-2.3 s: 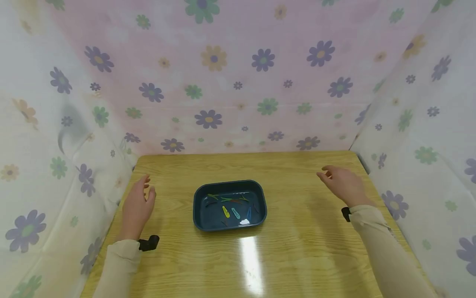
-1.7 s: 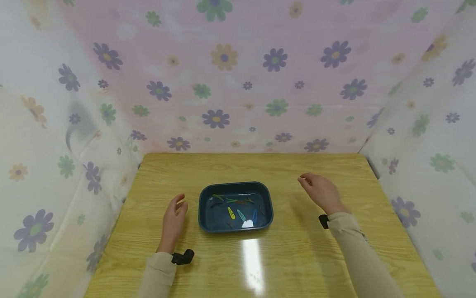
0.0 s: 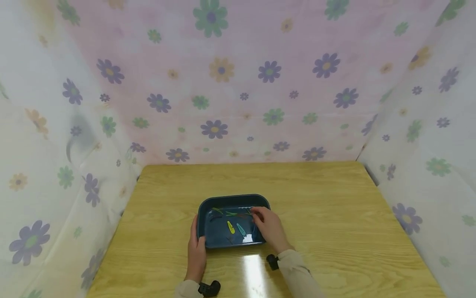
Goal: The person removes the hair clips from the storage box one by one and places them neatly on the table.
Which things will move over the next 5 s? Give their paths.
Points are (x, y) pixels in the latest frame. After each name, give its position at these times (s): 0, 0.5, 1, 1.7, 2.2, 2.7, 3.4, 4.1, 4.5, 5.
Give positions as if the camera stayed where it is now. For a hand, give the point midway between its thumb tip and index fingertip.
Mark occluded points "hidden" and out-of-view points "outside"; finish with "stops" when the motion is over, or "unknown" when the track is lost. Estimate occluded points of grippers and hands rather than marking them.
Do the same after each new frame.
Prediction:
light blue hair clip: (241, 229) (241, 229) (241, 229) (239, 229) (240, 228) (239, 226) (236, 219) (247, 210) (254, 209) (262, 206)
right hand: (255, 214) (247, 219) (243, 227) (245, 232) (245, 233) (244, 228) (242, 223) (253, 215) (262, 212) (271, 210)

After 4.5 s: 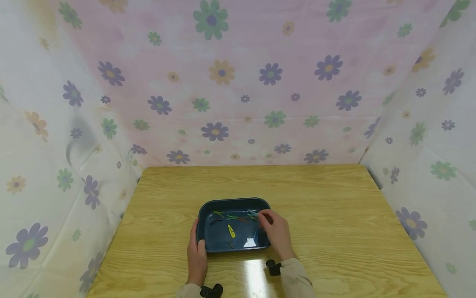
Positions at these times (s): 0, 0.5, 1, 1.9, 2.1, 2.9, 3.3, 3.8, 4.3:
light blue hair clip: (254, 213) (263, 209) (271, 211) (289, 216) (294, 215) (306, 210) (310, 208) stops
right hand: (262, 215) (272, 214) (281, 215) (298, 220) (302, 218) (315, 213) (318, 211) stops

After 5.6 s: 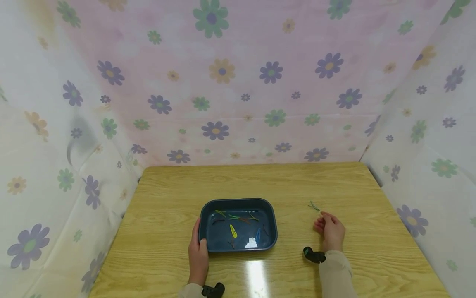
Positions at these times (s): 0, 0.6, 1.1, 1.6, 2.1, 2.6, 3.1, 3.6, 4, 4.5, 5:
right hand: (328, 213) (319, 214) (311, 211) (300, 211) (286, 210) (270, 214) (257, 220) (245, 227) (239, 232) (232, 242) (231, 244)

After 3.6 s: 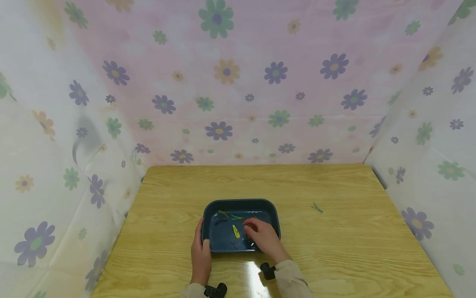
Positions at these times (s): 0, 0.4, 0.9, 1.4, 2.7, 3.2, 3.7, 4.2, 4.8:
orange hair clip: (234, 245) (234, 245) (234, 245) (232, 242) (234, 234) (236, 228) (239, 223) (247, 219) (260, 220)
right hand: (248, 227) (242, 233) (235, 243) (234, 244) (237, 239) (239, 234) (241, 226) (253, 224) (265, 223)

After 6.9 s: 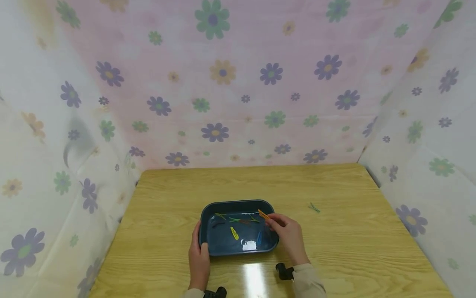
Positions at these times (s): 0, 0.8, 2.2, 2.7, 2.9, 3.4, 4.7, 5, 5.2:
orange hair clip: (263, 215) (290, 215) (304, 218) (306, 217) (307, 216) (310, 214) stops
right hand: (272, 219) (297, 220) (312, 223) (315, 223) (316, 222) (319, 220) (322, 217) stops

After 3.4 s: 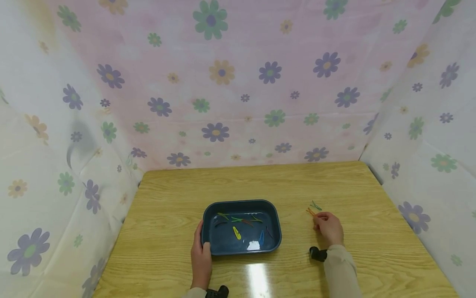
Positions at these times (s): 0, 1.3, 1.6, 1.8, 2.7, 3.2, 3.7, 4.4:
right hand: (320, 218) (324, 215) (325, 215) (324, 215) (313, 214) (304, 213) (293, 212) (272, 217)

